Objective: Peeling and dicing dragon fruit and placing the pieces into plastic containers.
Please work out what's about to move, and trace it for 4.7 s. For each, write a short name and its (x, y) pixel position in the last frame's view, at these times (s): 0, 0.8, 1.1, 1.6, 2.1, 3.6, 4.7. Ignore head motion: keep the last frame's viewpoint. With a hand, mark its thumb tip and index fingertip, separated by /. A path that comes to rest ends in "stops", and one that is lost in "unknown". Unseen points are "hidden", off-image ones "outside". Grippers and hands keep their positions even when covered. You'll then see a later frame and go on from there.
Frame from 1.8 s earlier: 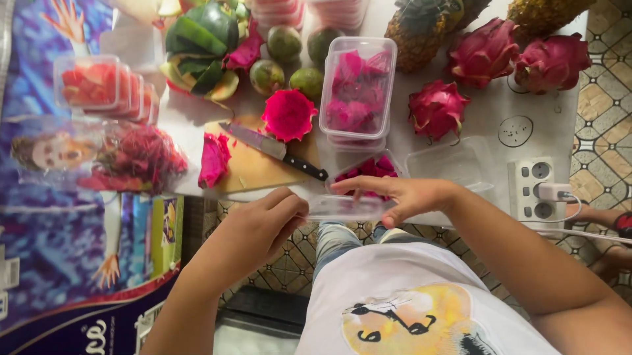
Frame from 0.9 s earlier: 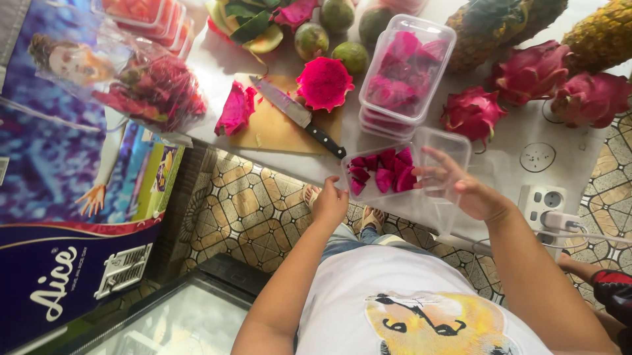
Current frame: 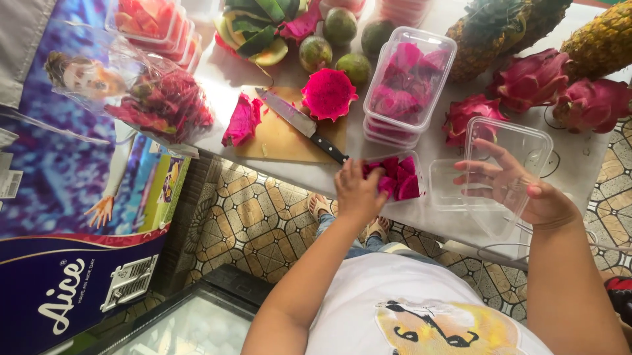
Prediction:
clear plastic lid: (506, 176) (407, 184) (388, 186) (374, 190) (399, 174) (422, 176) (375, 189)
plastic container of diced dragon fruit: (391, 178) (383, 182) (380, 185) (371, 191) stops
left hand: (387, 193)/(381, 171) (353, 197)/(347, 185) (346, 202)/(344, 186) (336, 194)/(338, 187) (337, 197)/(328, 187) (405, 204)/(407, 198) (342, 196)/(338, 190)
right hand: (528, 191)/(472, 144) (397, 224)/(391, 165) (386, 223)/(373, 172) (371, 222)/(362, 174) (389, 208)/(390, 158) (417, 200)/(422, 158) (380, 221)/(370, 177)

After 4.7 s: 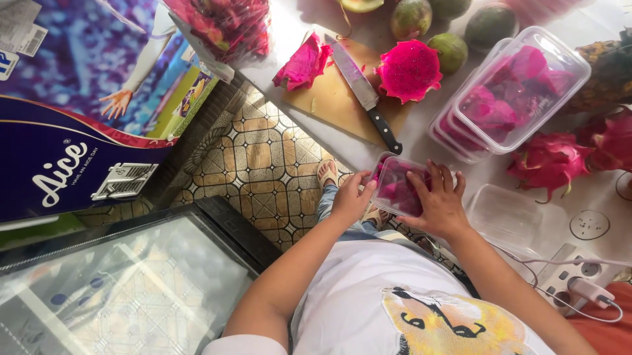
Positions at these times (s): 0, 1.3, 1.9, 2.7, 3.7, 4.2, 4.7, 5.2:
plastic container of diced dragon fruit: (403, 187) (402, 190) (404, 189) (406, 190) (408, 187) (415, 193) (411, 193) (407, 193)
left hand: (373, 182)/(370, 173) (367, 180)/(369, 176) (364, 181)/(367, 178) (377, 166)/(379, 157) (390, 156)/(386, 155) (411, 222)/(418, 168) (409, 223)/(418, 168) (403, 222)/(397, 166)

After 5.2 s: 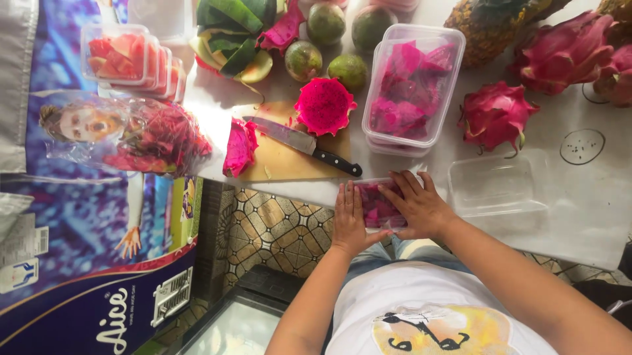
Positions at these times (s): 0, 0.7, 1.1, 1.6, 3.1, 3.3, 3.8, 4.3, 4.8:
clear plastic lid: (383, 202) (385, 200) (384, 200) (384, 201) (379, 231) (369, 238) (379, 227) (419, 75) (418, 74)
plastic container of diced dragon fruit: (382, 204) (383, 202) (382, 202) (382, 203) (377, 233) (367, 239) (377, 229) (415, 81) (416, 80)
left hand: (394, 232)/(358, 186) (394, 233)/(352, 188) (391, 233)/(352, 187) (392, 234)/(345, 189) (330, 238)/(338, 221) (306, 227)/(322, 217) (305, 201)/(334, 182) (327, 208)/(334, 198) (310, 217)/(316, 208)
right hand: (396, 232)/(383, 186) (395, 234)/(382, 184) (396, 232)/(383, 185) (396, 232)/(383, 185) (383, 266)/(379, 209) (375, 243)/(374, 197) (397, 193)/(380, 202) (453, 55)/(442, 69) (456, 51)/(448, 63)

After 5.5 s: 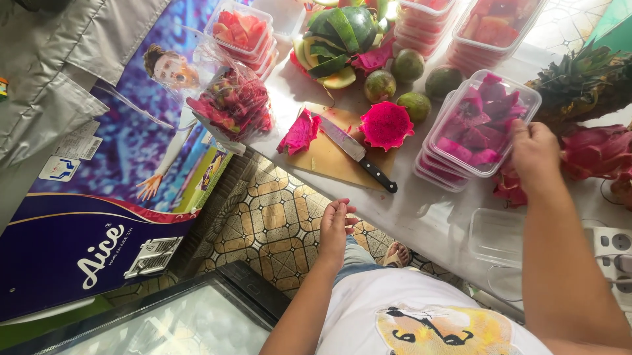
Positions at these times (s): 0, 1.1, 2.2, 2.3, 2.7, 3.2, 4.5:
empty clear plastic container: (499, 237) (475, 241) (411, 234) (408, 229) (420, 216) (421, 209) (421, 209)
black-handled kitchen knife: (354, 151) (354, 151) (354, 151) (354, 151) (354, 151) (353, 152) (398, 161)
left hand: (342, 206)/(348, 203) (441, 249)/(427, 232) (410, 246)/(411, 229) (375, 243)/(372, 228) (319, 218)/(315, 214) (314, 167)/(302, 157) (361, 139)/(360, 137)
right hand: (518, 123)/(516, 136) (464, 215)/(466, 217) (422, 209)/(422, 197) (407, 204)/(404, 194) (415, 205)/(409, 196) (370, 178)/(363, 168) (395, 214)/(394, 203)

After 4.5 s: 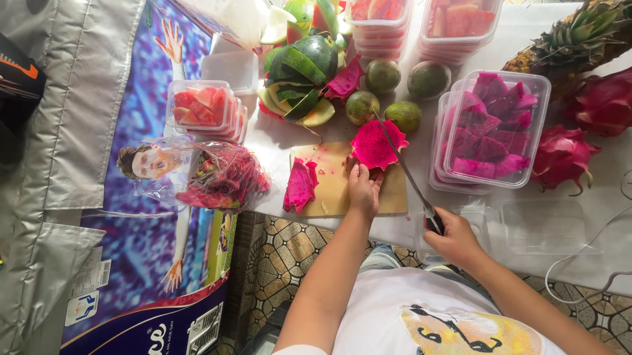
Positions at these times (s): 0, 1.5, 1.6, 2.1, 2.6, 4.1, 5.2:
black-handled kitchen knife: (413, 182) (388, 195) (388, 189) (392, 185) (383, 208) (376, 204) (370, 194)
cut dragon fruit piece: (378, 145) (351, 176) (351, 176) (352, 176) (358, 188) (357, 185) (369, 171)
left hand: (362, 162)/(359, 158) (375, 204)/(322, 181) (371, 201)/(321, 178) (365, 197)/(328, 176) (365, 215)/(335, 184) (362, 211)/(334, 179) (340, 207)/(320, 165)
right hand: (429, 234)/(424, 224) (406, 229)/(408, 221) (406, 221)/(408, 215) (405, 216)/(409, 204) (403, 231)/(410, 228) (387, 224)/(395, 219) (382, 227)/(392, 224)

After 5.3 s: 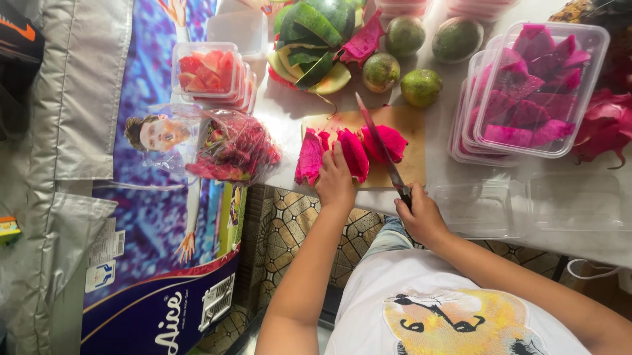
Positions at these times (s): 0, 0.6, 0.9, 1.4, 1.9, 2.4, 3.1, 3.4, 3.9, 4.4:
black-handled kitchen knife: (389, 165) (398, 146) (408, 138) (402, 135) (424, 153) (434, 188) (439, 197) (435, 198) (390, 126) (389, 128)
cut dragon fruit piece: (387, 144) (379, 147) (383, 143) (367, 163) (360, 176) (343, 173) (358, 180) (348, 180) (353, 192) (368, 183)
dragon fruit wedge: (353, 155) (373, 151) stops
left hand: (347, 180)/(337, 142) (365, 135)/(365, 132) (363, 129)/(370, 132) (331, 149)/(350, 150) (318, 176)/(337, 160) (313, 179)/(321, 158) (326, 178)/(339, 159) (316, 182)/(333, 164) (316, 191)/(336, 173) (333, 178)/(353, 167)
right hand: (398, 201)/(407, 194) (397, 181)/(398, 168) (403, 175)/(404, 160) (405, 184)/(405, 170) (431, 184)/(439, 179) (467, 216)/(475, 219) (472, 224)/(486, 235) (466, 220)/(481, 233) (410, 160)/(401, 144) (404, 166)/(390, 160)

